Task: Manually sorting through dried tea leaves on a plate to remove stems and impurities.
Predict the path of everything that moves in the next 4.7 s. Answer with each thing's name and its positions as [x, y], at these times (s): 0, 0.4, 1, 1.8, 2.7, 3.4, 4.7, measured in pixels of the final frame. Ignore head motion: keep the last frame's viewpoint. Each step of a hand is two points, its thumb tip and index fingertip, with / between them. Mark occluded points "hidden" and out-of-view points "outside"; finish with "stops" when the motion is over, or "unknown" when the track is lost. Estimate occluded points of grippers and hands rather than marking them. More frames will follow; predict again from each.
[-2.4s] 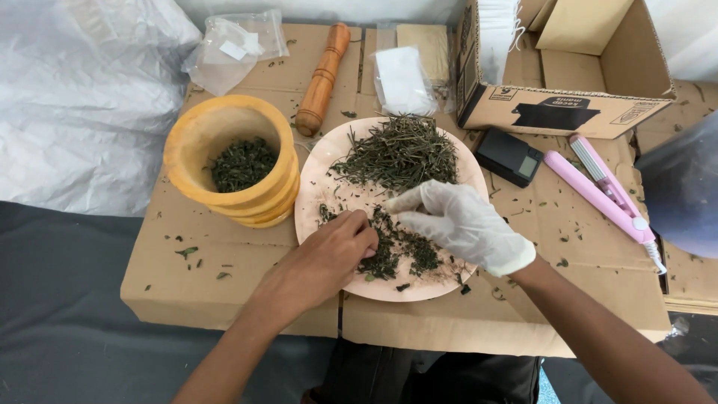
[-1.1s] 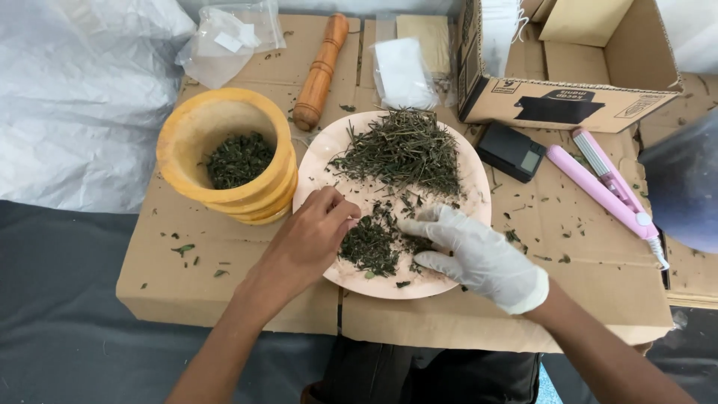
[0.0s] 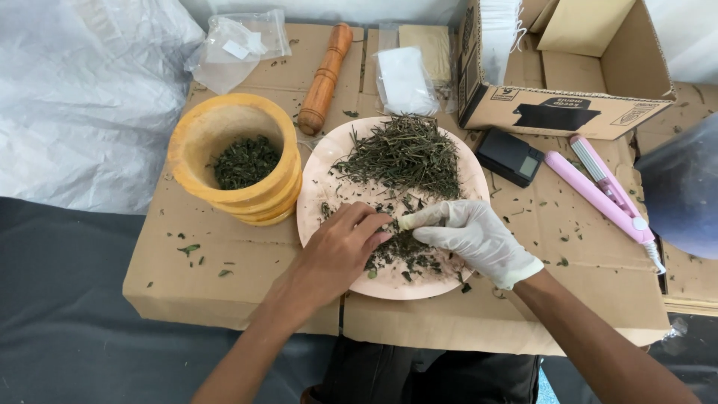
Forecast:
pinch of dried tea leaves: [406, 237] [412, 202] hidden hidden hidden hidden hidden
left hand: [384, 236]/[392, 225] [387, 236]/[390, 225] [347, 224]/[350, 219] [350, 223]/[354, 220] [347, 214]/[350, 217] [339, 219]/[340, 217] [326, 216]/[330, 223]
right hand: [419, 242]/[410, 226] [409, 199]/[405, 184] [287, 126]/[275, 106] [390, 246]/[387, 241] [390, 201]/[383, 202] [350, 220]/[354, 209] [378, 185]/[387, 186]

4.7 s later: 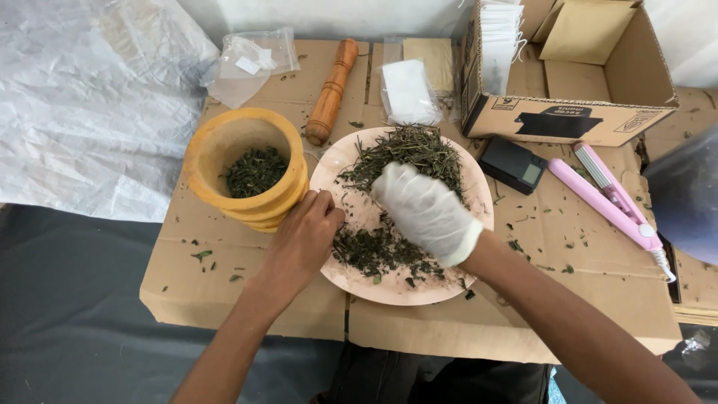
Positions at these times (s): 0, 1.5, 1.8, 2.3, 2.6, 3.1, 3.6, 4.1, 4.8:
pinch of dried tea leaves: hidden hidden hidden hidden [384, 249] [371, 251] [399, 243] [403, 239] [413, 232]
left hand: [332, 222]/[336, 229] [396, 233]/[394, 237] [388, 224]/[389, 227] [347, 220]/[349, 217] [357, 236]/[361, 236] [350, 232]/[356, 233] [383, 240]/[387, 238] [391, 238]/[394, 235] [391, 240]/[385, 244]
right hand: [382, 191]/[391, 193] [408, 238]/[401, 231] [409, 241]/[403, 220] [402, 197]/[401, 191] [402, 254]/[394, 224] [379, 245]/[373, 231] [407, 239]/[402, 221] [410, 238]/[404, 221] [413, 236]/[406, 219]

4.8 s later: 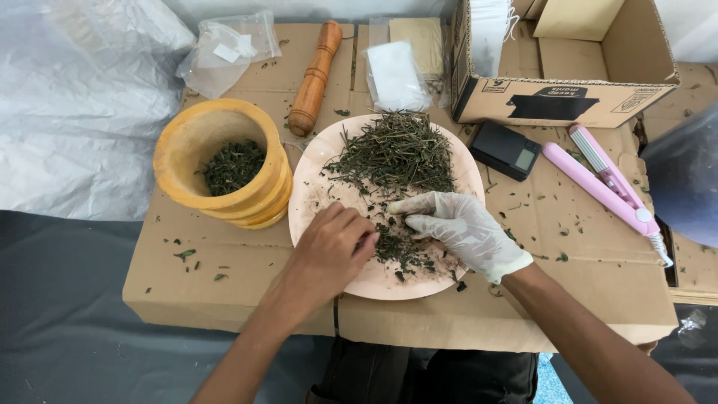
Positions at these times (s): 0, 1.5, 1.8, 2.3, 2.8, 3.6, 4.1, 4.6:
pinch of dried tea leaves: [402, 224] [322, 156] [225, 158] hidden hidden hidden hidden hidden
left hand: [378, 234]/[373, 238] [348, 224]/[348, 213] [305, 238]/[326, 219] [329, 236]/[327, 235] [330, 225]/[330, 229] [336, 221]/[334, 221] [338, 221]/[342, 215] [337, 210]/[346, 204]
right hand: [401, 229]/[394, 212] [335, 156]/[310, 147] [225, 160]/[212, 145] [341, 252]/[329, 226] [334, 240]/[333, 226] [366, 242]/[355, 226] [391, 204]/[380, 193] [371, 192]/[360, 160]

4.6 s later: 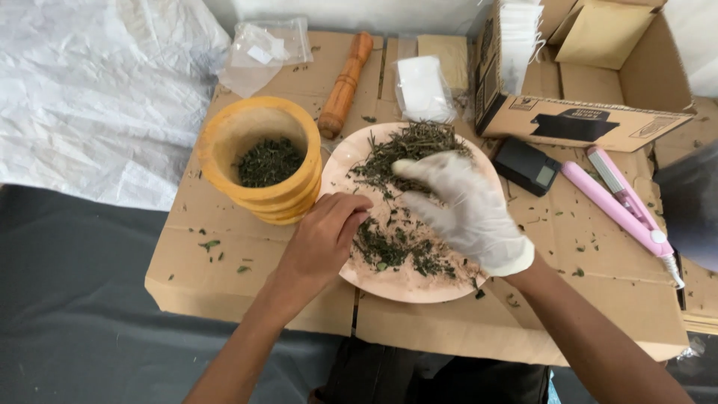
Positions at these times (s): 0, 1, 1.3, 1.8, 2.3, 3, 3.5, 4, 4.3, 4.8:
left hand: [365, 212]/[374, 207] [386, 225]/[386, 213] [357, 238]/[361, 240] [346, 242]/[351, 247] [341, 238]/[353, 239] [410, 167]/[415, 169] [377, 237]/[378, 238] [382, 237]/[377, 239] [393, 222]/[388, 225] [389, 194]/[383, 196]
right hand: [401, 197]/[393, 166] [396, 237]/[380, 216] [415, 191]/[403, 156] [380, 238]/[383, 229] [395, 230]/[397, 228] [444, 151]/[440, 140] [400, 234]/[387, 221] [409, 240]/[399, 234] [413, 231]/[402, 215] [426, 174]/[424, 162]

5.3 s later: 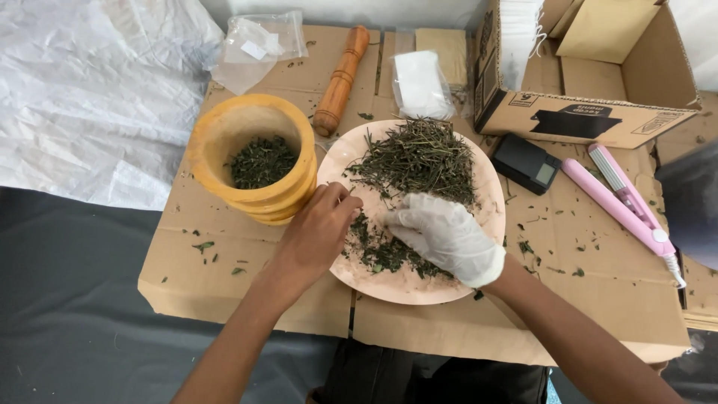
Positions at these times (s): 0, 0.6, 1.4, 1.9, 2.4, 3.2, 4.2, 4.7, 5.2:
clump of dried tea leaves: [388, 254] [388, 254] [388, 254] [395, 248] [373, 246] [255, 137] hidden hidden hidden
left hand: [355, 214]/[359, 213] [354, 245]/[376, 235] [368, 250]/[382, 230] [371, 250]/[383, 235] [359, 226]/[371, 214] [331, 244]/[366, 228] [368, 242]/[371, 233] [354, 233]/[358, 226] [353, 231]/[359, 224]
right hand: [389, 230]/[383, 220] [403, 229]/[396, 219] [431, 266]/[422, 234] [405, 269]/[398, 218] [387, 249]/[382, 250] [246, 135]/[235, 130] [397, 265]/[385, 237] [386, 270]/[366, 245] [405, 260]/[367, 247]

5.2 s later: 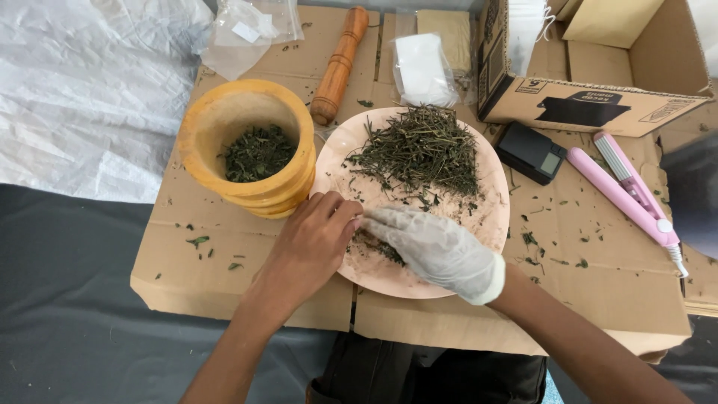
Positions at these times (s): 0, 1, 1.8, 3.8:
left hand: [354, 223]/[360, 216] [353, 232]/[361, 227] [340, 230]/[346, 228] [389, 225]/[387, 222]
right hand: [407, 251]/[368, 239] [406, 162]/[398, 152] [337, 144]/[336, 127] [515, 228]/[510, 228]

